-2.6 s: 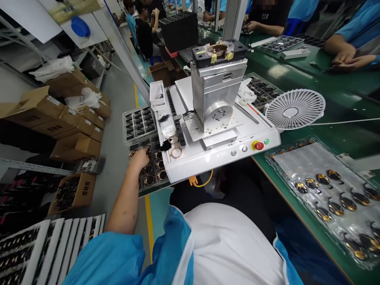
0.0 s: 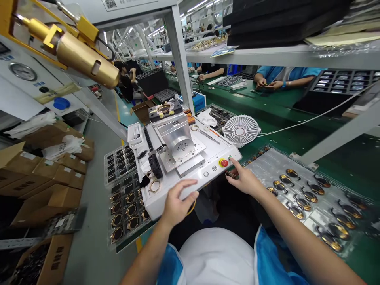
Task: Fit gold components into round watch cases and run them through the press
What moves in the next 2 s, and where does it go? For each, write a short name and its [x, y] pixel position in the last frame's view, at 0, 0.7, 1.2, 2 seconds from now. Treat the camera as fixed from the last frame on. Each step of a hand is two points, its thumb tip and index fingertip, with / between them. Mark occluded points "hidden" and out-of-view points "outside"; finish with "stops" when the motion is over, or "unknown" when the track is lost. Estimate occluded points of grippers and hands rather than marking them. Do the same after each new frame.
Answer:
round gold watch case: hidden [206, 200] [205, 206] [211, 223]
black and gold round component: [292, 173] [292, 173] [296, 171] [213, 190]
left hand: [196, 193]/[195, 183] [207, 202]/[204, 191] [207, 208]/[205, 197] [209, 235]/[209, 193]
right hand: [228, 177]/[228, 159] [246, 175]/[250, 171] [279, 166]/[289, 169] [214, 189]/[212, 189]

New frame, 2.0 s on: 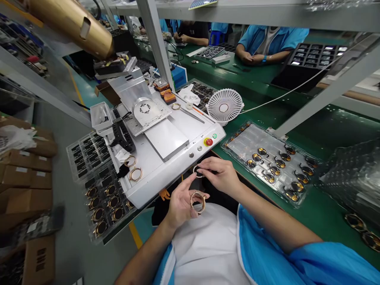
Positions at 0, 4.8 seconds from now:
round gold watch case: [198, 202] [56, 269]
left hand: [196, 215]/[194, 174] [44, 270]/[40, 274]

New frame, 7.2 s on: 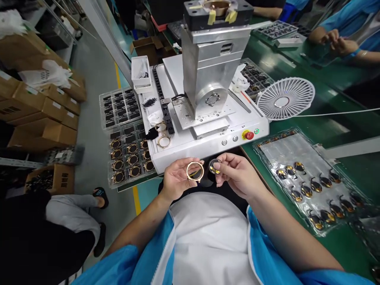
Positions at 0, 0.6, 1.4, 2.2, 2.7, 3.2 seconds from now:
round gold watch case: [195, 171] [196, 178] [197, 179] [192, 170] [199, 169] [198, 169]
black and gold round component: [215, 166] [198, 179] [197, 179] [192, 170] [199, 169] [198, 169]
left hand: [196, 185]/[191, 160] [198, 194]/[189, 170] [199, 193]/[189, 171] [198, 179]/[189, 156] [204, 178]/[190, 151] [203, 178]/[193, 153]
right hand: [212, 165]/[216, 167] [193, 183]/[207, 174] [191, 180]/[203, 172] [225, 120]/[231, 125] [200, 170]/[210, 170] [197, 169]/[206, 172]

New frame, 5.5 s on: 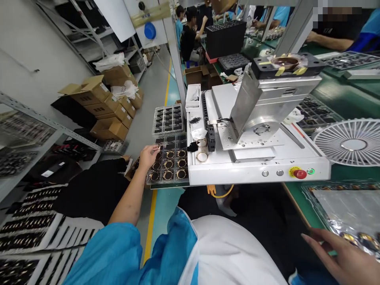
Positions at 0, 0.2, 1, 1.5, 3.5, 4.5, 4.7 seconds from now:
round gold watch case: [286, 61] [286, 61] [280, 59] [353, 35] [260, 208] [247, 204] [246, 204]
round gold watch case: [158, 149] [165, 145] [173, 143] [271, 60] [258, 42] stops
black and gold round component: [366, 239] [366, 239] hidden hidden hidden outside outside
left hand: [159, 151]/[160, 148] [164, 151]/[162, 147] [179, 147]/[175, 155] [297, 46]/[271, 66] [263, 226]/[266, 199] [248, 211]/[247, 197] [246, 212]/[245, 198]
right hand: [306, 236]/[307, 234] [304, 231]/[302, 230] [286, 67]/[281, 59] [357, 39]/[354, 35] unknown

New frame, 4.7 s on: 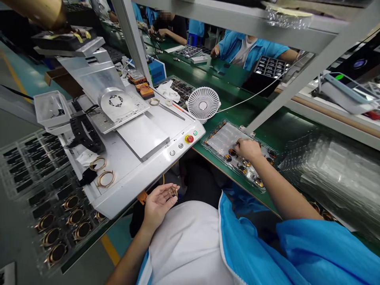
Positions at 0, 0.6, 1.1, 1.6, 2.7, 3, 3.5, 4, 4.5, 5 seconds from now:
round gold watch case: [173, 192] [179, 198] [164, 200] [181, 198] [168, 194] [164, 195] [164, 197] [165, 195] [166, 194] [154, 190]
black and gold round component: [236, 146] [185, 177] [163, 173] [170, 167] [175, 178] [167, 191] [165, 196] [165, 195] [166, 194] [154, 190]
left hand: [176, 198]/[172, 187] [180, 211]/[182, 175] [165, 210]/[160, 176] [187, 205]/[177, 175] [173, 204]/[165, 182] [169, 204]/[160, 185] [171, 207]/[156, 190] [171, 206]/[155, 189] [172, 202]/[159, 188] [159, 198]/[146, 178]
right hand: [238, 146]/[237, 146] [186, 179]/[187, 181] [163, 134]/[170, 134] [166, 176]/[164, 168] [171, 182]/[179, 180] [162, 197]/[175, 189] [164, 201]/[170, 189] [160, 199]/[170, 186] [157, 199]/[173, 191] [163, 134]/[174, 137]

